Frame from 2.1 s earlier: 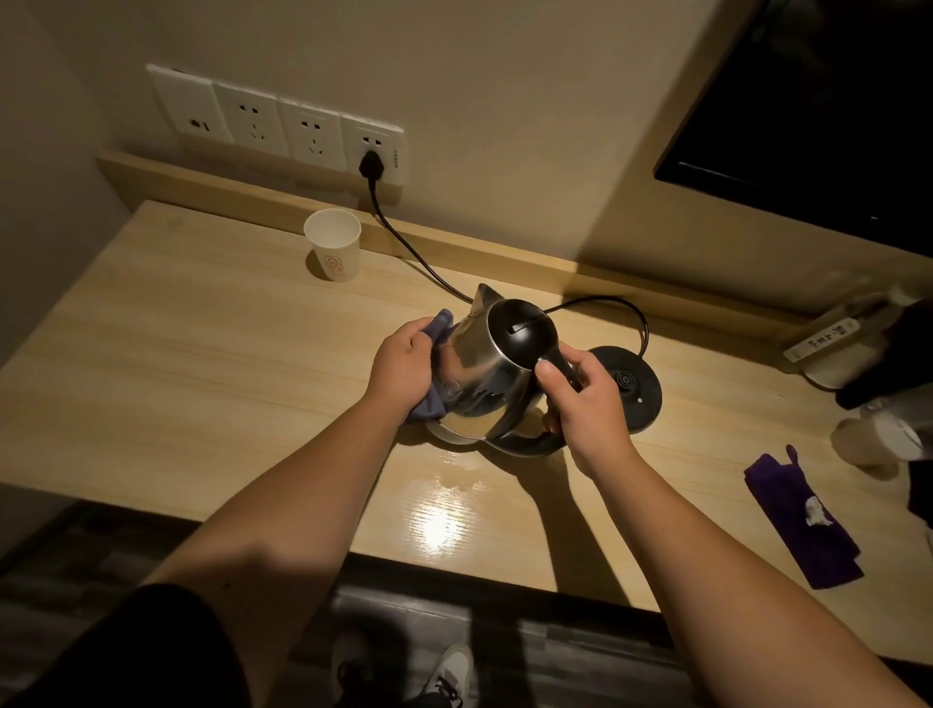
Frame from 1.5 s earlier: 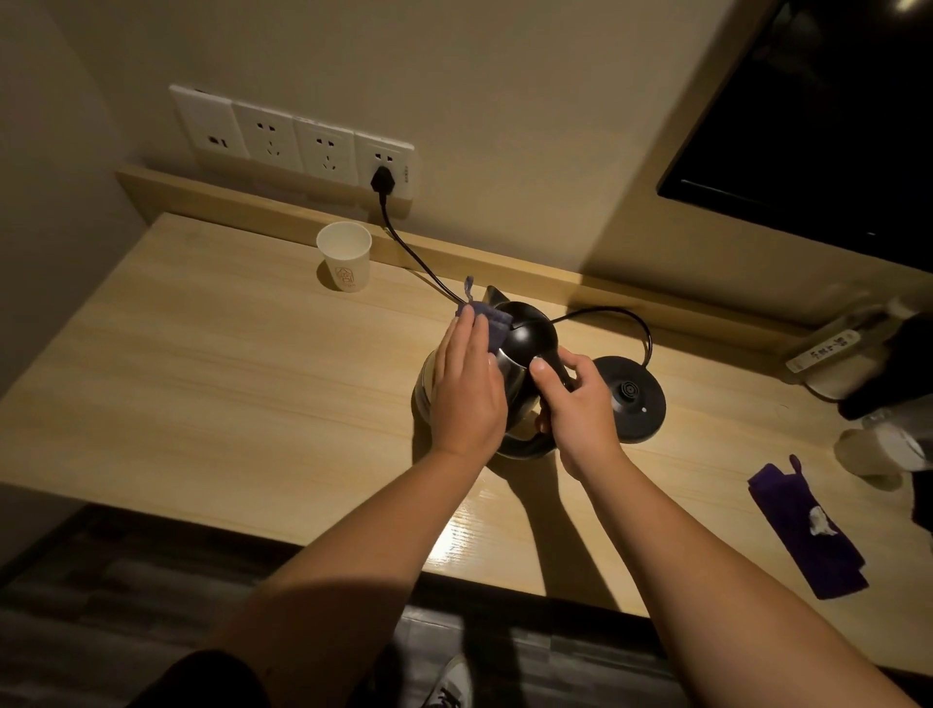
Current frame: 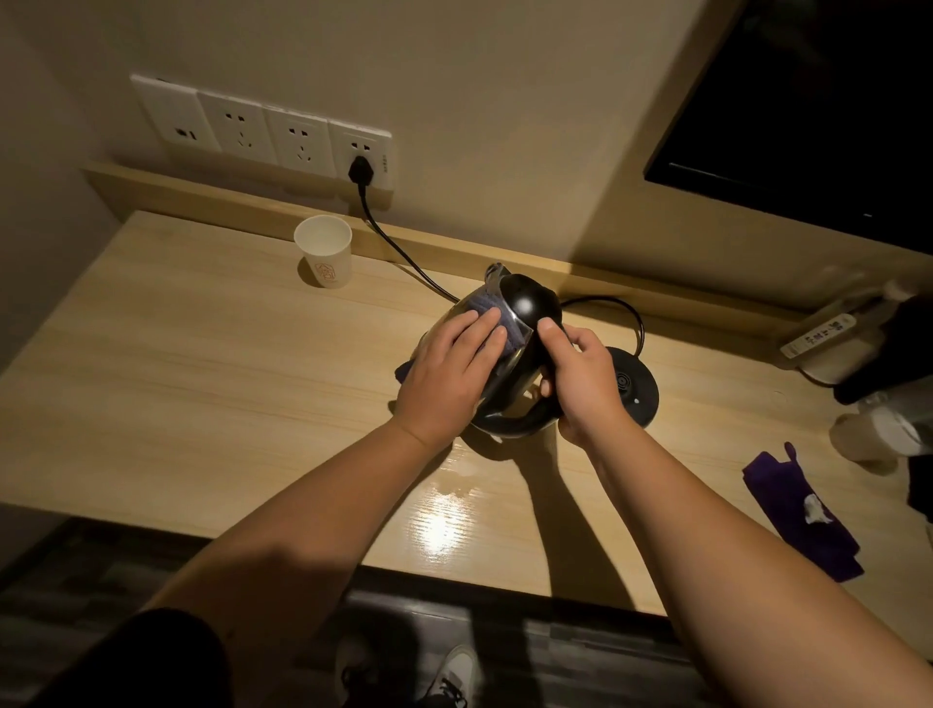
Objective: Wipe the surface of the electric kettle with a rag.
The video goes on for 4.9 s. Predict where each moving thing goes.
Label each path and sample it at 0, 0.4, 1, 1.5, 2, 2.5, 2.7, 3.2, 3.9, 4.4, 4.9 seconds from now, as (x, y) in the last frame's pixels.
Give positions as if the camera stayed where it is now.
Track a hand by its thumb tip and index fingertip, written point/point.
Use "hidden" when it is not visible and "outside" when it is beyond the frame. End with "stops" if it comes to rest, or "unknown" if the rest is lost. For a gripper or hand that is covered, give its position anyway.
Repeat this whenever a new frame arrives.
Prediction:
stainless steel electric kettle: (503, 350) (497, 340) (499, 346) (491, 336) (483, 359) (476, 365) (469, 374) (467, 392) (490, 419) (489, 416) (510, 419)
blue-gray rag: (466, 333) (424, 384) (489, 319) (464, 373) (352, 408) (418, 417) (382, 428) (350, 450) (350, 435) (400, 442) (416, 430)
left hand: (477, 376)/(494, 327) (411, 439)/(436, 380) (486, 372)/(502, 315) (454, 419)/(484, 372) (368, 436)/(376, 382) (425, 448)/(428, 392) (389, 448)/(389, 402) (336, 401)/(352, 374) (341, 385)/(362, 365) (395, 391)/(417, 372) (409, 379)/(426, 358)
right hand: (544, 320)/(545, 329) (553, 315)/(555, 322) (534, 320)/(544, 318) (549, 305)/(544, 321) (542, 323)/(544, 328) (521, 334)/(533, 333) (512, 346)/(529, 336) (501, 403)/(517, 343) (508, 313)/(545, 298) (488, 334)/(519, 321) (527, 344)/(537, 311)

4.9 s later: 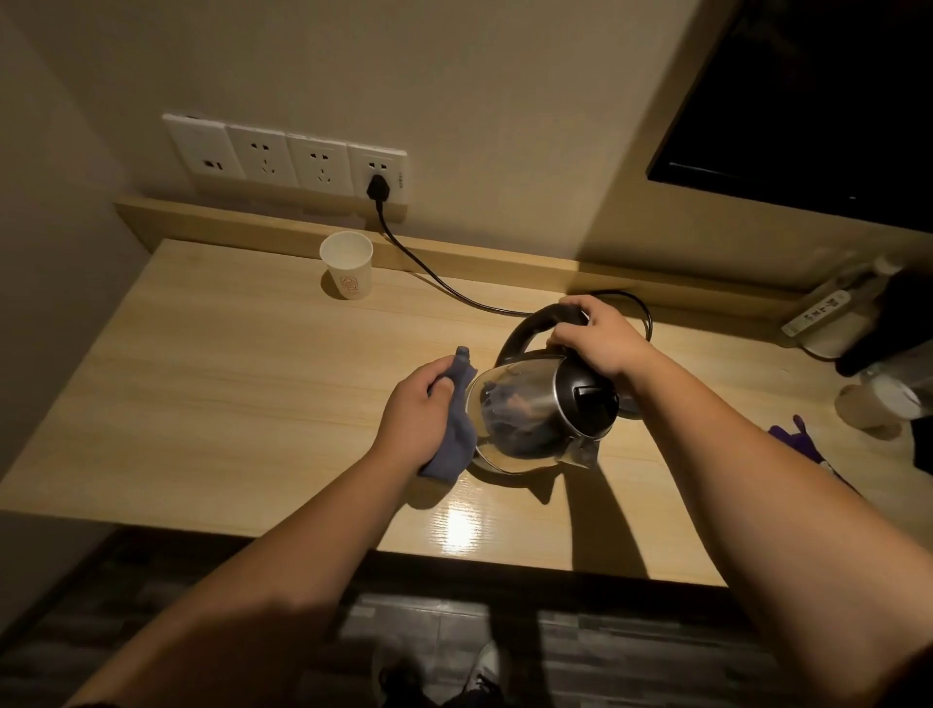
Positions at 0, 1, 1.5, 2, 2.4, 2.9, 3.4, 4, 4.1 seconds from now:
stainless steel electric kettle: (539, 406) (565, 406) (550, 410) (556, 405) (553, 404) (549, 400) (534, 393) stops
blue-gray rag: (453, 422) (542, 364) (487, 373) (545, 374) (491, 375) (516, 369) (490, 367) (474, 376) (490, 380)
left hand: (444, 375)/(457, 355) (533, 362)/(541, 348) (477, 355)/(494, 359) (546, 390)/(543, 362) (481, 378)/(484, 357) (506, 379)/(511, 350) (480, 383)/(485, 346) (462, 388)/(467, 358) (478, 400)/(483, 365)
right hand: (551, 335)/(556, 305) (570, 339)/(572, 305) (564, 341)/(568, 304) (563, 335)/(567, 306) (568, 337)/(570, 308) (571, 334)/(576, 323) (563, 329)/(570, 328) (574, 329)/(576, 335) (574, 328)/(575, 335)

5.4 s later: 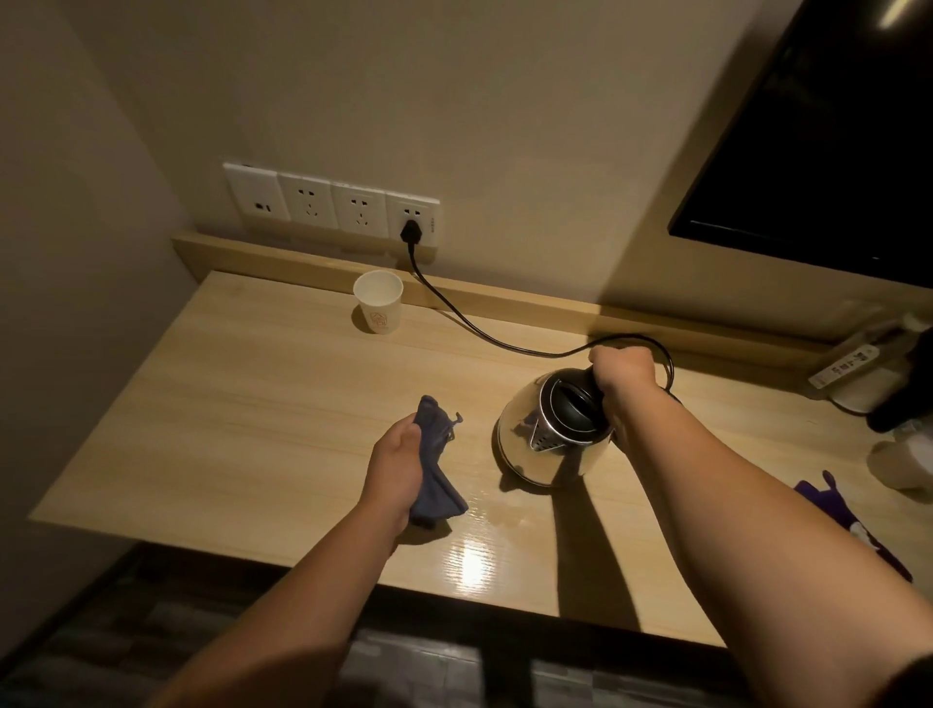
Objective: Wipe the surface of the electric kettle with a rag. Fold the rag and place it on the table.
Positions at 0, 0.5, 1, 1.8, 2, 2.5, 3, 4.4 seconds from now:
stainless steel electric kettle: (555, 425) (566, 424) (580, 429) (584, 422) stops
blue-gray rag: (434, 464) (421, 449) (436, 460) (424, 544) (448, 541) (431, 542) (340, 494) (396, 512)
left hand: (415, 426)/(435, 418) (411, 407)/(426, 401) (428, 408)/(450, 402) (472, 518)/(462, 515) (430, 534)/(436, 525) (424, 559)/(413, 527) (306, 487)/(323, 470) (357, 536)/(371, 495)
right hand: (590, 355)/(601, 357) (606, 392)/(622, 390) (652, 403)/(662, 404) (481, 490)/(478, 483) (494, 505)/(499, 503) (458, 540)/(442, 479) (383, 495)/(382, 478) (419, 535)/(430, 519)

